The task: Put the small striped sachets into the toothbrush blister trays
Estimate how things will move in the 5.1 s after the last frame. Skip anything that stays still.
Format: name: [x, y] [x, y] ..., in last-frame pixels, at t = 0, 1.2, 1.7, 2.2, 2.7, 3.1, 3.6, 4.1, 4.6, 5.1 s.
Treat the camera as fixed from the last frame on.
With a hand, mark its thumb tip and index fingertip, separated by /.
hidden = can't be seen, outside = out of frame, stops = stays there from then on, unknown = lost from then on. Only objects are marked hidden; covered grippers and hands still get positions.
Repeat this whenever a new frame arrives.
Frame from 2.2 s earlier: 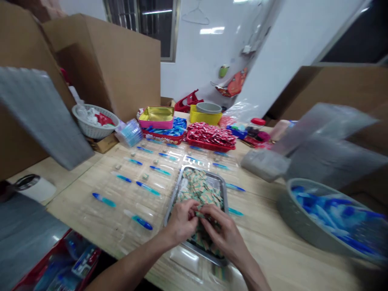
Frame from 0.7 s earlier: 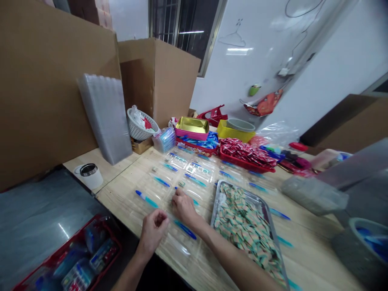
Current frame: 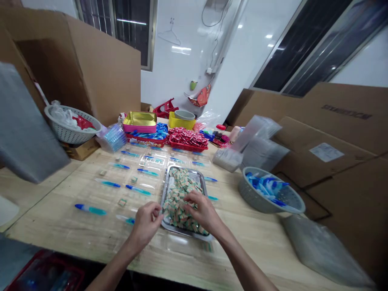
small stack of striped sachets: hidden [183, 188] [187, 189] [184, 189] [182, 189] [189, 194] [186, 197] [188, 196] [187, 196] [191, 195]
left hand: [161, 215]/[162, 213] [185, 188]/[184, 189] [189, 189]/[185, 189] [185, 189]/[180, 187] [183, 187]/[178, 187] [191, 191]/[186, 192] [188, 198]/[185, 197] [192, 196]/[185, 197] [190, 196]/[185, 196] [194, 195]/[187, 195]
right hand: [186, 205]/[183, 204] [196, 195]/[194, 198] [189, 190]/[189, 194] [193, 190]/[189, 192] [194, 188]/[192, 188] [193, 189]/[194, 193] [195, 192]/[197, 196] [196, 192]/[198, 197] [198, 191]/[200, 195] [193, 196]/[193, 196]

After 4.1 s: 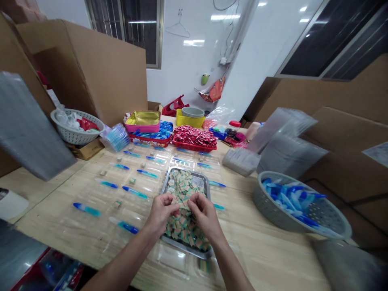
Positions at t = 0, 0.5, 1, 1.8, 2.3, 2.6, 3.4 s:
small stack of striped sachets: [178, 205] [178, 204] [182, 203] [182, 206] [186, 206] [185, 206] [187, 211]
left hand: [182, 205]/[176, 205] [180, 205]/[176, 204] [184, 204]/[178, 202] [182, 207]/[180, 206] [184, 208]/[187, 205] [181, 213]/[186, 203] [183, 217]/[189, 205]
right hand: [188, 200]/[191, 206] [190, 199]/[193, 204] [184, 204]/[186, 204] [188, 211]/[183, 208] [189, 210]/[189, 208] [189, 212]/[188, 209] [192, 214]/[187, 211]

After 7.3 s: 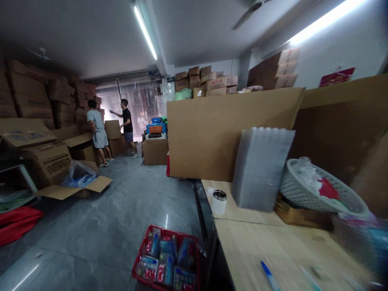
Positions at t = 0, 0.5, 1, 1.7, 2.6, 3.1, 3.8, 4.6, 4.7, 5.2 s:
small stack of striped sachets: hidden hidden hidden hidden hidden outside [282, 262] [282, 262] [283, 263] [288, 269]

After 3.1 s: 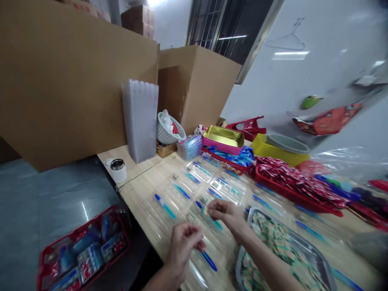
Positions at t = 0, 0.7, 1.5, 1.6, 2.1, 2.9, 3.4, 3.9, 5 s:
small stack of striped sachets: [206, 209] [162, 187] [162, 188] stops
small stack of striped sachets: hidden hidden hidden hidden hidden hidden [283, 269] [314, 283] [320, 290]
left hand: [206, 230]/[201, 231] [165, 211]/[167, 214] [168, 212]/[168, 214] [169, 214]/[168, 216] [236, 247]/[228, 242] [284, 283]/[291, 288] [292, 280]/[280, 271] outside/[305, 279] outside
right hand: [207, 210]/[210, 212] [165, 186]/[162, 187] [164, 186]/[162, 188] [164, 188]/[161, 190] [262, 241]/[256, 240] outside [313, 283]/[313, 279] outside outside

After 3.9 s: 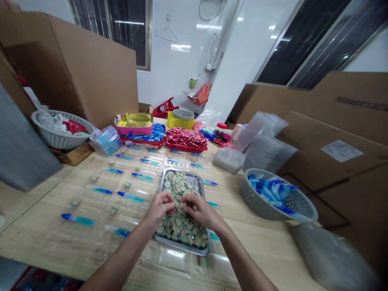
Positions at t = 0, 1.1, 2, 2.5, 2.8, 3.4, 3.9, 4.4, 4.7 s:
small stack of striped sachets: [176, 201] [179, 203] [178, 206] [179, 205] [180, 206] [179, 221] stops
left hand: [176, 205]/[173, 202] [180, 208]/[179, 204] [181, 208]/[177, 202] [178, 203]/[177, 202] [181, 208]/[179, 203] [175, 228]/[180, 221] [174, 227]/[179, 223] stops
right hand: [184, 208]/[179, 206] [185, 199]/[189, 201] [186, 202]/[189, 204] [183, 206]/[187, 206] [180, 206]/[184, 208] [184, 224]/[177, 217] [184, 223]/[179, 218] [183, 223]/[178, 220] [182, 223]/[177, 223]

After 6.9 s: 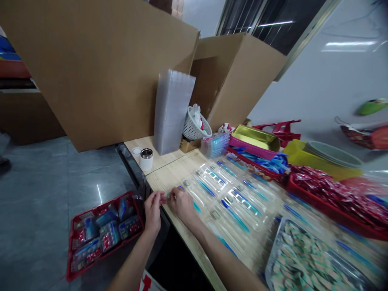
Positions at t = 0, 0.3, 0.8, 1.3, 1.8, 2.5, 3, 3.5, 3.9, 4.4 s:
left hand: [161, 193]/[164, 194] [162, 193]/[164, 193] [162, 193]/[165, 193] [163, 194]/[164, 193] [290, 283]/[290, 283] outside outside outside outside outside
right hand: [173, 194]/[172, 197] [175, 194]/[173, 197] [177, 199]/[171, 198] [202, 204]/[194, 202] outside outside outside outside outside outside

